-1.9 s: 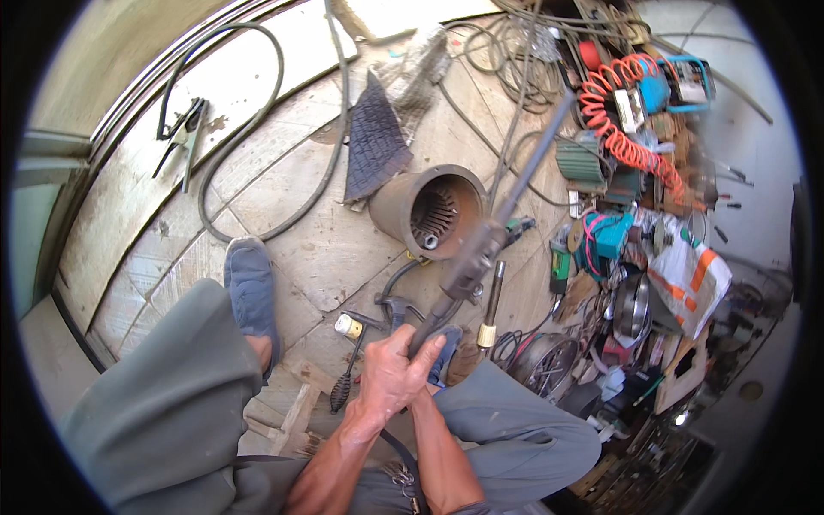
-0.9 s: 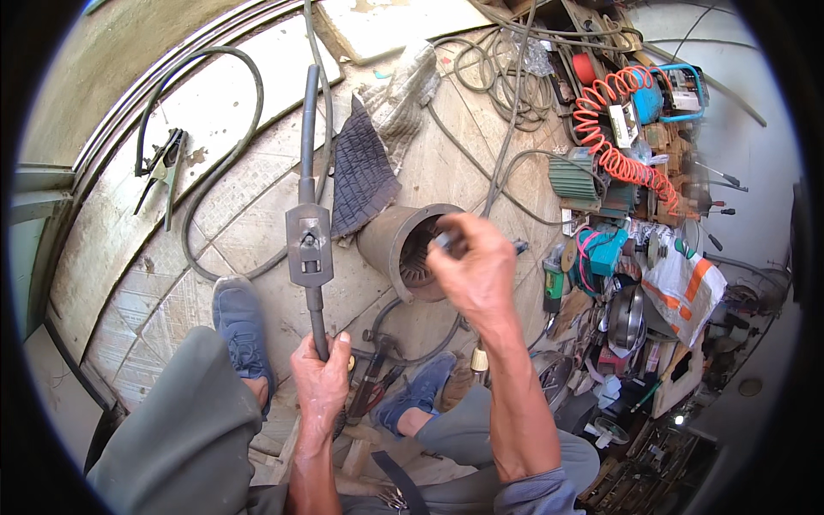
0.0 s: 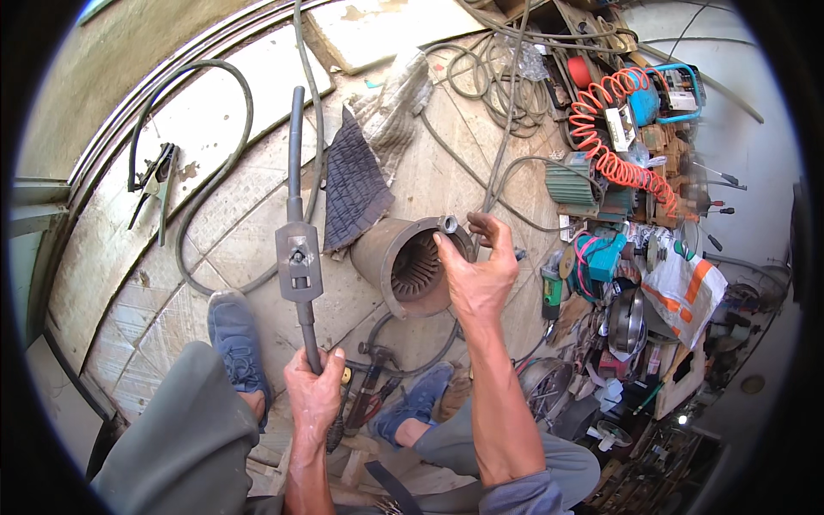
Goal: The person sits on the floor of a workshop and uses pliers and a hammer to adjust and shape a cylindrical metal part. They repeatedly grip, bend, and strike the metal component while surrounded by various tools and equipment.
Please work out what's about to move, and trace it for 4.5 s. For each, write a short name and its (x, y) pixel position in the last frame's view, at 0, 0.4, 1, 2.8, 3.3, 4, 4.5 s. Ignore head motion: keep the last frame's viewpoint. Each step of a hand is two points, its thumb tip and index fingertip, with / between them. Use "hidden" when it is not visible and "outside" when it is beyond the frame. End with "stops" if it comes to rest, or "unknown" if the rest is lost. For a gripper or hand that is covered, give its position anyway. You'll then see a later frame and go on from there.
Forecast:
long two-handled steel tap wrench: (299, 261) (387, 274) (554, 422) (560, 485) (532, 510) (450, 429) (352, 396)
small steel bolt: (297, 255) (385, 267) (560, 417) (575, 476) (537, 508) (457, 428) (363, 394)
left hand: (339, 350)/(328, 370) (413, 401)/(392, 411) (487, 493)/(467, 500) outside outside (381, 456)/(351, 451) (322, 437)/(312, 451)
right hand: (446, 241)/(474, 222) (530, 396)/(554, 378) (529, 487)/(518, 470) outside/(507, 506) (693, 404)/(673, 414) (599, 326)/(575, 347) (459, 252)/(440, 276)

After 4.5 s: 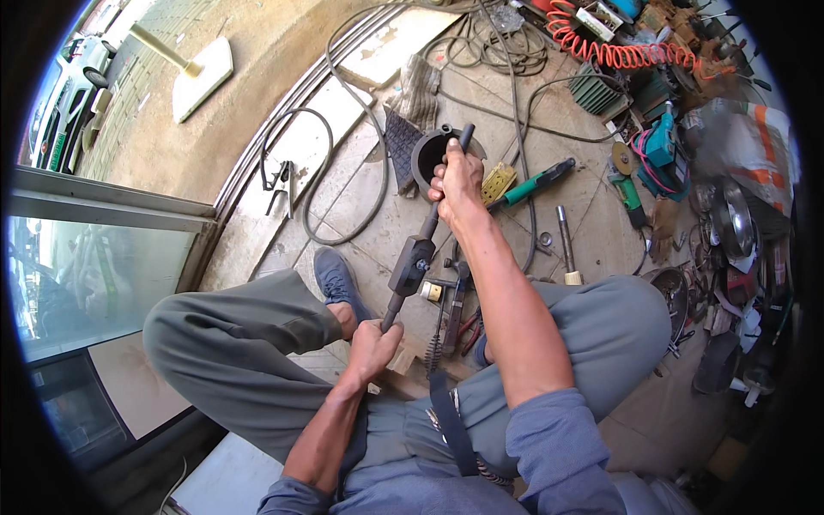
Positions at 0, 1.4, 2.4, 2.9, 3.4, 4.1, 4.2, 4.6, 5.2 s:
long two-handled steel tap wrench: (412, 265) (445, 265) (456, 267) (447, 268) (440, 272) (413, 256) (406, 254) (413, 258) (415, 253)
small steel bolt: (421, 264) (456, 260) (469, 259) (462, 267) (459, 276) hidden hidden hidden hidden
left hand: (401, 324)/(394, 342) (417, 336)/(420, 357) (426, 344)/(427, 365) (436, 330)/(435, 341) (439, 329)/(442, 326) (400, 318)/(392, 325) (393, 316)/(386, 323) (400, 321)/(411, 342) (399, 316)/(399, 326)
right hand: (454, 141)/(449, 160) (472, 158)/(467, 165) (486, 164)/(479, 172) (490, 113)/(477, 126) (468, 110)/(456, 130) (455, 117)/(451, 133) (444, 115)/(442, 134) (436, 114)/(437, 141) (442, 134)/(436, 147)

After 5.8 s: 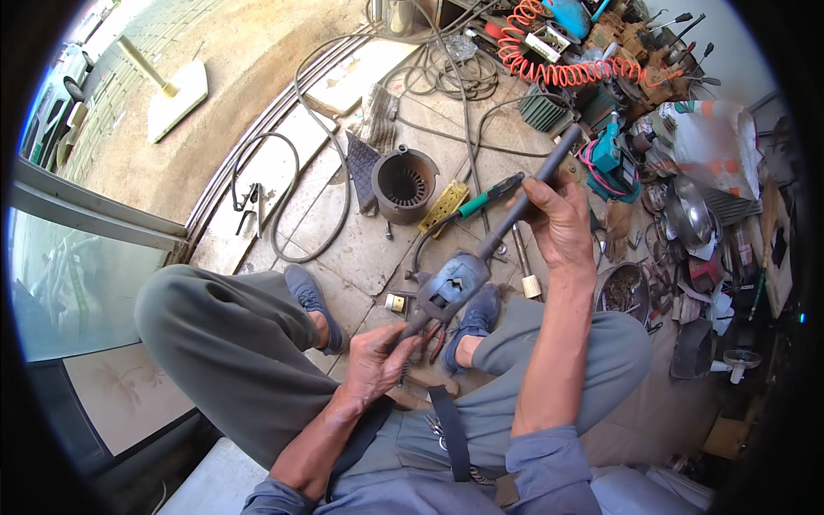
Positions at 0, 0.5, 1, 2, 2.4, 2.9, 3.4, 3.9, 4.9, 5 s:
long two-handled steel tap wrench: (453, 286) (489, 302) (489, 306) (478, 302) (480, 306) (481, 300) (493, 297) (600, 255) hidden hidden
left hand: (414, 338)/(410, 328) (440, 345)/(435, 333) (440, 351)/(437, 337) (436, 346)/(430, 334) (437, 348)/(433, 336) (438, 344)/(434, 332) (444, 342)/(438, 329) (158, 253)/(165, 237) (245, 236)/(221, 230) (237, 221)/(215, 210)
right hand: (530, 182)/(531, 175) (580, 218)/(585, 216) (587, 222)/(589, 207) (568, 215)/(567, 200) (566, 218)/(568, 203) (574, 205)/(564, 206) (589, 194)/(571, 211) (620, 167)/(616, 185) (534, 328)/(540, 340) (533, 329)/(538, 340)

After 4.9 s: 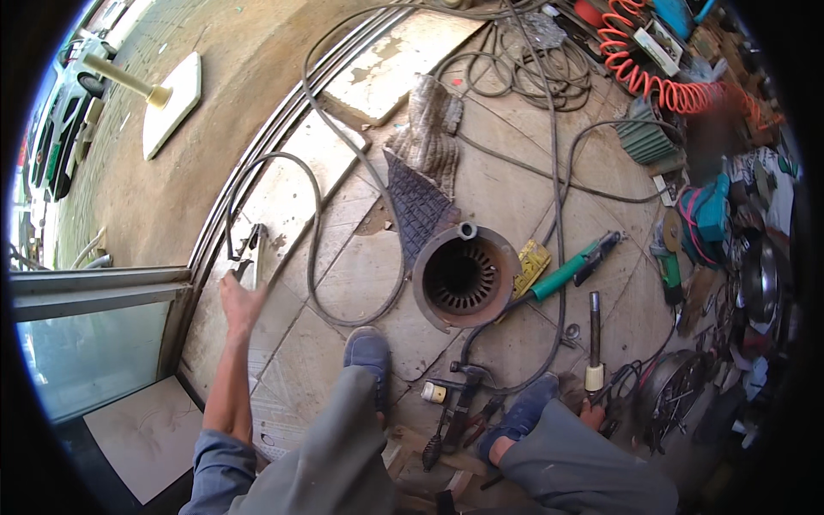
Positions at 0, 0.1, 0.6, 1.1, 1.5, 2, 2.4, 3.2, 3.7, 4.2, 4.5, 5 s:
brass welding ground clamp with cable: (250, 256) (243, 258) (285, 249) (402, 254) (395, 251) (380, 239) (362, 217) (307, 263) (314, 269) (312, 269) (331, 267) (412, 236)
left hand: (256, 283)/(227, 273) (241, 273)/(214, 257) (270, 260)/(215, 191) (410, 263)/(344, 204) (407, 264)/(351, 205) (382, 253)/(302, 175) (355, 237)/(270, 130) (281, 289)/(224, 217) (292, 297)/(232, 221) (284, 297)/(224, 223) (320, 301)/(244, 217) (425, 287)/(383, 165)
right hand: (583, 399)/(586, 409) (582, 401)/(584, 411) (576, 397)/(575, 404) (577, 398)/(575, 404) (577, 400)/(576, 404) (577, 399)/(577, 405) (576, 400)/(577, 407) (505, 259)/(516, 225) (496, 249)/(519, 260) (508, 290)/(499, 301) (480, 312)/(464, 316) (457, 316)/(439, 318)

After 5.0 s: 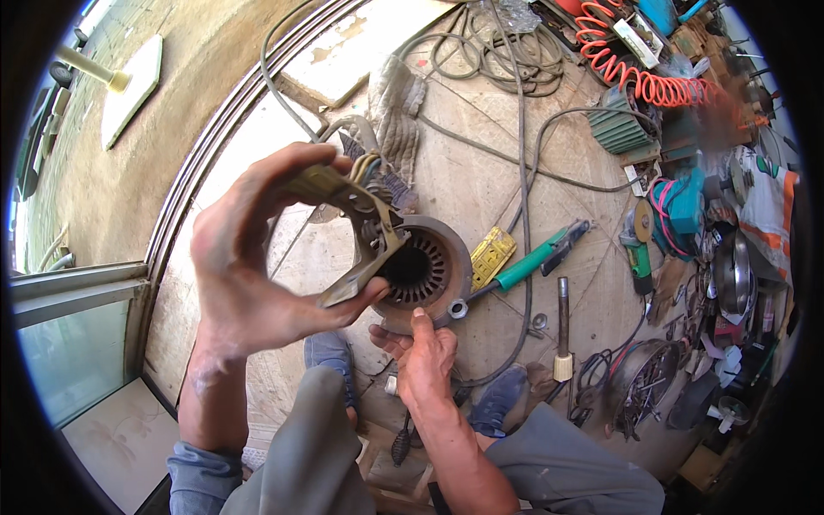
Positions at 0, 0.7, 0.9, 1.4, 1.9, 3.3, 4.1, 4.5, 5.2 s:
brass welding ground clamp with cable: (364, 225) (409, 225) (397, 208) (402, 195) (411, 206) stops
red-handled pliers: (450, 411) (450, 411) (450, 411) (450, 411) (450, 411) (455, 403) (425, 397) (375, 344) (386, 343)
left hand: (376, 286)/(324, 146) (415, 262)/(426, 150) (408, 255)/(420, 147) (415, 265)/(388, 111) (331, 324)/(326, 308) (307, 329)/(308, 324) stops
right hand: (417, 309)/(398, 311) (415, 309)/(394, 310) (415, 308)/(395, 310) (403, 321)/(400, 314) (464, 338)/(471, 327) (442, 412)/(456, 419) (427, 418)/(419, 414) (380, 355)/(373, 357) (392, 348)/(385, 350)

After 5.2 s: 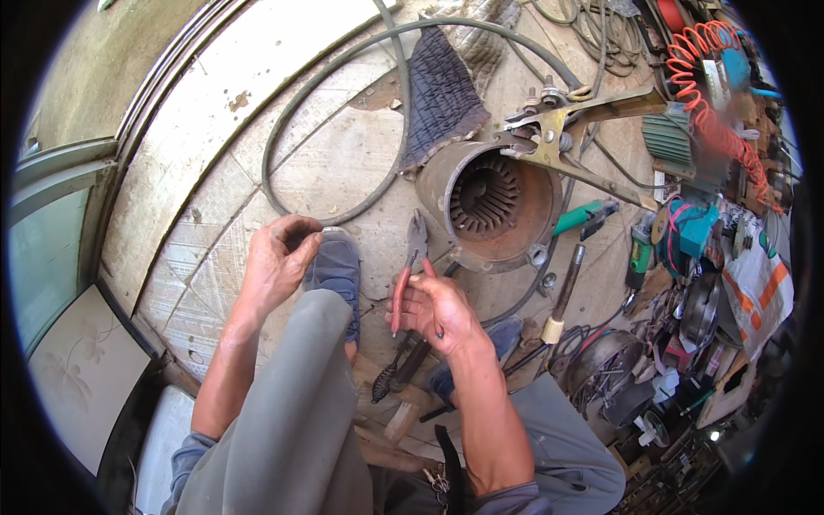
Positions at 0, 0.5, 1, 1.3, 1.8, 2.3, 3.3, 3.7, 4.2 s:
red-handled pliers: (413, 270) (413, 298) (519, 342) (507, 331) (493, 324) (494, 324) (492, 316) stops
small steel bolt: (422, 220) (408, 240) (556, 274) (546, 268) (541, 269) (542, 267) (537, 264) stops
left hand: (318, 239)/(318, 232) (321, 239)/(321, 233) (333, 238)/(333, 233) (325, 239)/(327, 231) (326, 239)/(327, 232) (329, 237)/(328, 231) (325, 239)/(327, 233) (327, 240)/(329, 233) (433, 277)/(436, 261)
right hand: (414, 277)/(401, 276) (415, 331)/(408, 337) (516, 375)/(484, 360) (500, 361)/(474, 344) (487, 349)/(463, 331) (490, 351)/(459, 322) (493, 334)/(453, 332) (488, 327)/(454, 323) (490, 334)/(454, 329)

